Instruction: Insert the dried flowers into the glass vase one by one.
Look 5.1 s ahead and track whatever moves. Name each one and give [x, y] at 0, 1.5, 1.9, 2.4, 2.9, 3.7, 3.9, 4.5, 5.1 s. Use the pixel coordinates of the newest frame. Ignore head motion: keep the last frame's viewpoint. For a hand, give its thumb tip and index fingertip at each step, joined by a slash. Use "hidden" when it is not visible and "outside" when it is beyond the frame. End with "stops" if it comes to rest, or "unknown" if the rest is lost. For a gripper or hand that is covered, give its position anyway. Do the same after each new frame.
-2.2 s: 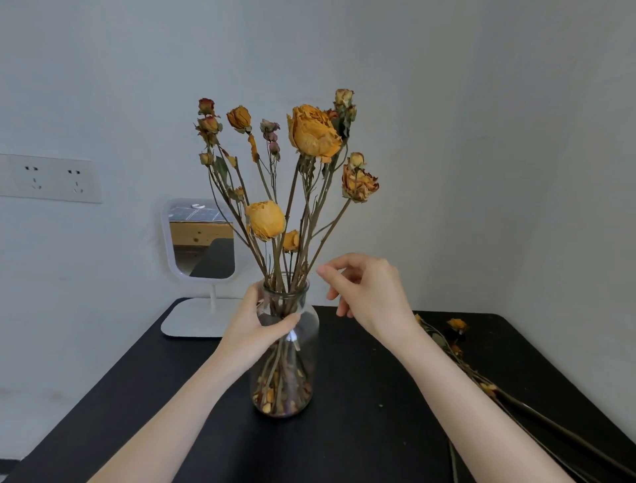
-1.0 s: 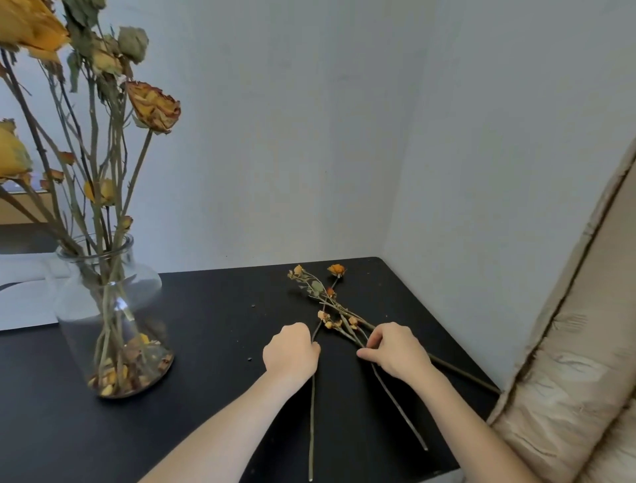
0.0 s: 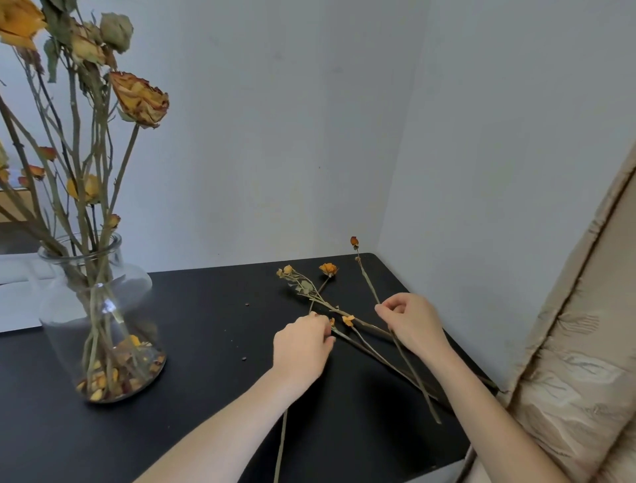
bunch of dried roses: [75, 134] [75, 134] [75, 134] [75, 134] [75, 134] [94, 129] [88, 128] [85, 126] [80, 125]
dried red rosebud stem: [391, 329] [396, 317] [316, 295] [255, 298] [254, 296] [217, 234] [206, 182] [202, 113] [130, 106]
short dried yellow bud sprig: [373, 351] [334, 356] [160, 312] outside outside [102, 208] hidden hidden hidden
left hand: [333, 328]/[325, 329] [343, 306]/[340, 318] [165, 296]/[162, 297] outside outside [130, 262]/[76, 238] [128, 267]/[73, 230] [113, 268]/[65, 228] [114, 267]/[80, 232]
right hand: [376, 303]/[378, 307] [382, 291]/[382, 295] [299, 269]/[300, 273] [237, 275]/[238, 282] [237, 270]/[238, 276] [209, 216]/[205, 219] [201, 180]/[193, 183] [188, 129]/[164, 135] [111, 142]/[82, 146]

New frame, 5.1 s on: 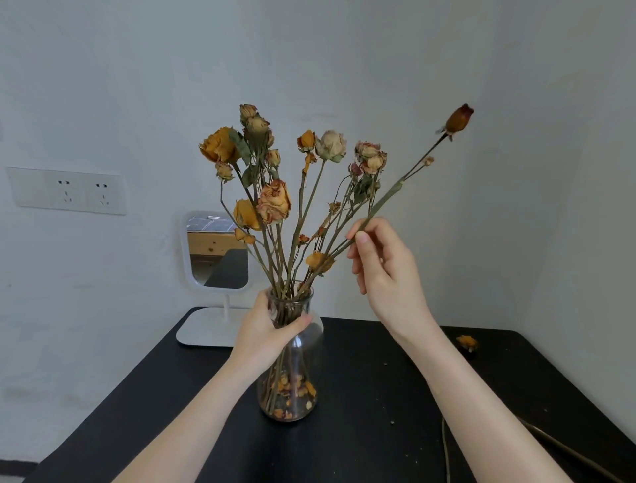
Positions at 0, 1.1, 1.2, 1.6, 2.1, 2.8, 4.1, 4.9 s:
dried red rosebud stem: [378, 209] [324, 239] [323, 239] [317, 235] [313, 248] [295, 268] [291, 282] [291, 282]
long leafy dried rose stem: [537, 430] [537, 430] [537, 430] [537, 430] [537, 430] [537, 430] [537, 430] [566, 439]
left hand: [311, 316]/[287, 283] [312, 315]/[288, 285] [313, 315]/[289, 285] [312, 315]/[288, 285] [312, 316]/[291, 287] [311, 316]/[291, 287] [327, 408]/[327, 388] [473, 405]/[463, 410]
right hand: [357, 231]/[344, 235] [305, 253]/[307, 264] [303, 252]/[306, 264] [303, 251]/[302, 265] [293, 267]/[299, 273] [294, 259]/[297, 260] [446, 349]/[446, 346] [548, 436]/[552, 426]

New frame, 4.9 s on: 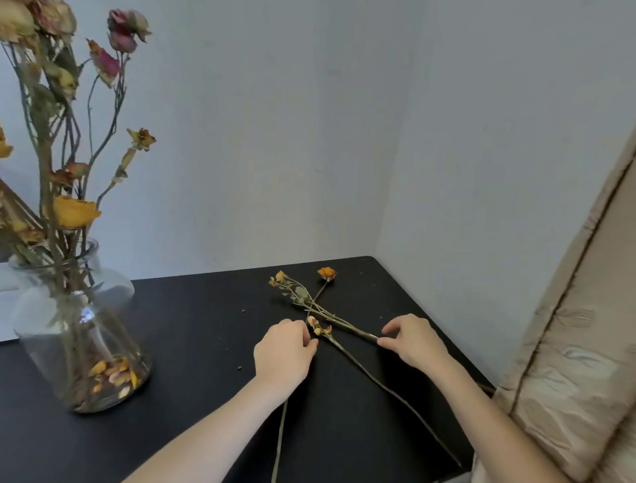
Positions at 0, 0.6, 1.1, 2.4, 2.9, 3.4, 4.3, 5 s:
bunch of dried roses: [55, 139] [55, 139] [55, 139] [55, 139] [55, 139] [55, 139] [55, 139] [56, 127]
dried stem with clustered peach buds: [383, 386] [390, 391] [385, 387] hidden outside outside [93, 207] outside
long leafy dried rose stem: [378, 340] [381, 316] [380, 301] [237, 268] [241, 262] [242, 261] [232, 266] [194, 203]
left hand: [317, 330]/[309, 336] [348, 323]/[339, 335] [355, 341]/[339, 352] outside outside [33, 227]/[41, 217] [105, 270]/[80, 244] [113, 268]/[28, 240]
right hand: [377, 338]/[382, 329] [371, 315]/[372, 318] [375, 300]/[374, 306] [256, 253]/[253, 257] [254, 250]/[252, 253] [251, 249]/[249, 248] [235, 255]/[234, 255] [200, 202]/[194, 204]

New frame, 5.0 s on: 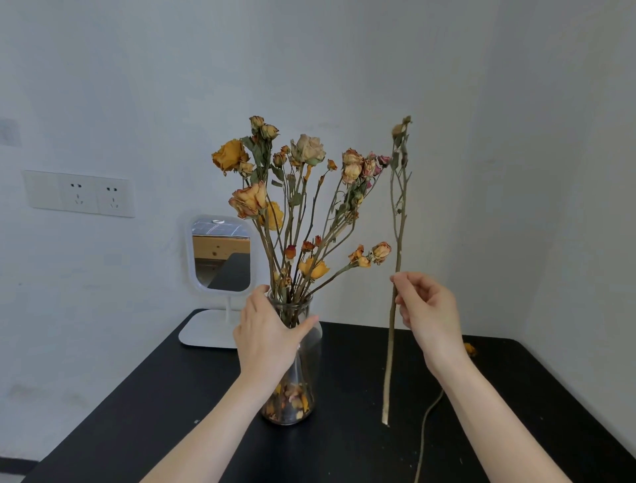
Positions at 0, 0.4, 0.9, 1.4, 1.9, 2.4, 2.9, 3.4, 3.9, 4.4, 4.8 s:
clear glass vase: [294, 367] [286, 365] [279, 372] [281, 370] [281, 371] [280, 371] [281, 372] [281, 369] stops
bunch of dried roses: [293, 209] [294, 209] [284, 217] [282, 215] [282, 211] [281, 211] [287, 206] [282, 205] [276, 200] [272, 204] [273, 205]
dried red rosebud stem: [289, 271] [275, 267] hidden hidden hidden hidden hidden hidden hidden hidden hidden
long leafy dried rose stem: [396, 276] [431, 237] [438, 208] [384, 167] [315, 160] [316, 207] [298, 227] [281, 219] hidden hidden hidden
dried yellow rose on curved stem: [425, 416] [425, 416] [425, 416] [425, 416] [425, 416] [425, 416] [425, 416] [425, 416] [424, 413] [423, 393] [410, 303]
left hand: [318, 313]/[270, 284] [309, 316]/[278, 279] [301, 321]/[268, 281] [304, 323]/[280, 290] [307, 322]/[287, 298] [306, 323]/[288, 297] [305, 325]/[288, 299] [301, 325]/[274, 290] [299, 321]/[277, 290] [287, 327]/[281, 299] [290, 327]/[281, 299]
right hand: [396, 274]/[388, 275] [419, 247]/[407, 248] [416, 219]/[404, 221] [345, 215]/[333, 219] [293, 226]/[293, 227] [275, 251]/[287, 247] [271, 264]/[282, 274] [391, 333]/[400, 336] [419, 396]/[442, 414] [414, 392]/[421, 404] [405, 293]/[402, 296]

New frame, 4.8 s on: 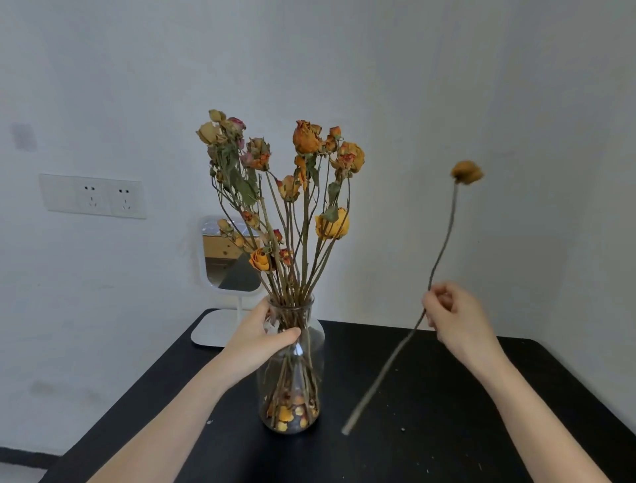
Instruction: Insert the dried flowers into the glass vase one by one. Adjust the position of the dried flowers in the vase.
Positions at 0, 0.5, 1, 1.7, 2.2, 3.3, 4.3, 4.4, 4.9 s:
clear glass vase: [290, 368] [293, 375] [301, 377] [303, 386] [308, 374] [306, 371] [303, 376] stops
bunch of dried roses: [283, 204] [295, 205] [317, 208] [313, 211] [317, 205] [318, 206] [314, 208] [313, 210] [322, 198]
dried stem with clustered peach buds: [246, 252] [246, 252] [246, 252] [246, 252] [246, 252] [246, 252] [246, 252] [246, 252] [341, 271]
dried yellow rose on curved stem: [426, 304] [445, 278] [447, 279] [444, 280] [500, 230] [337, 223] [325, 208] [325, 208] [320, 192]
left hand: [302, 328]/[292, 299] [309, 323]/[295, 298] [329, 329]/[299, 298] [318, 342]/[312, 306] [334, 327]/[305, 296] [335, 325]/[303, 297] [327, 333]/[308, 309] [320, 332]/[311, 310] [298, 285]/[307, 288]
right hand: [420, 293]/[417, 296] [442, 276]/[439, 285] [443, 278]/[437, 288] [441, 275]/[433, 288] [491, 230]/[480, 243] [327, 244]/[328, 258] [330, 297]/[331, 301] [334, 305]/[345, 309] [311, 291]/[313, 295]

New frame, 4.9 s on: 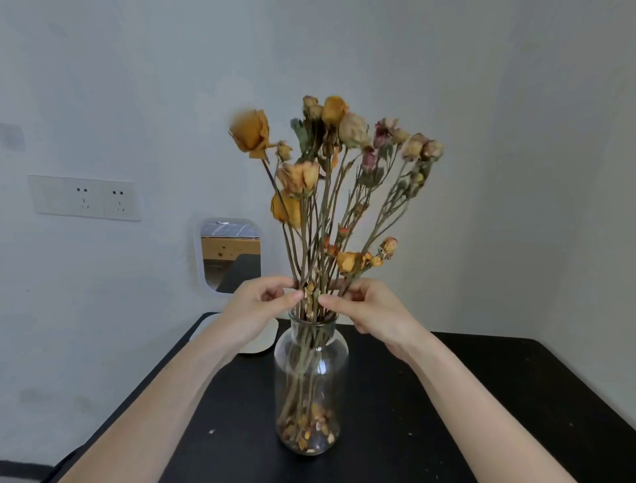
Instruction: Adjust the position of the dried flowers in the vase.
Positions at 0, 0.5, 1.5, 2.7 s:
clear glass vase: [310, 386] [310, 386] [310, 386] [358, 310]
bunch of dried roses: [326, 199] [325, 205] [321, 206] [376, 183]
dried stem with clustered peach buds: [353, 276] [352, 281] [349, 279] [387, 240]
dried yellow rose on curved stem: [326, 194] [335, 200] [341, 205] [387, 186]
left hand: [304, 290]/[313, 293] [310, 312]/[313, 299] [287, 330]/[290, 303] [370, 337]/[341, 298]
right hand: [317, 296]/[319, 300] [314, 311]/[316, 308] [337, 318]/[334, 298] [350, 277]/[356, 265]

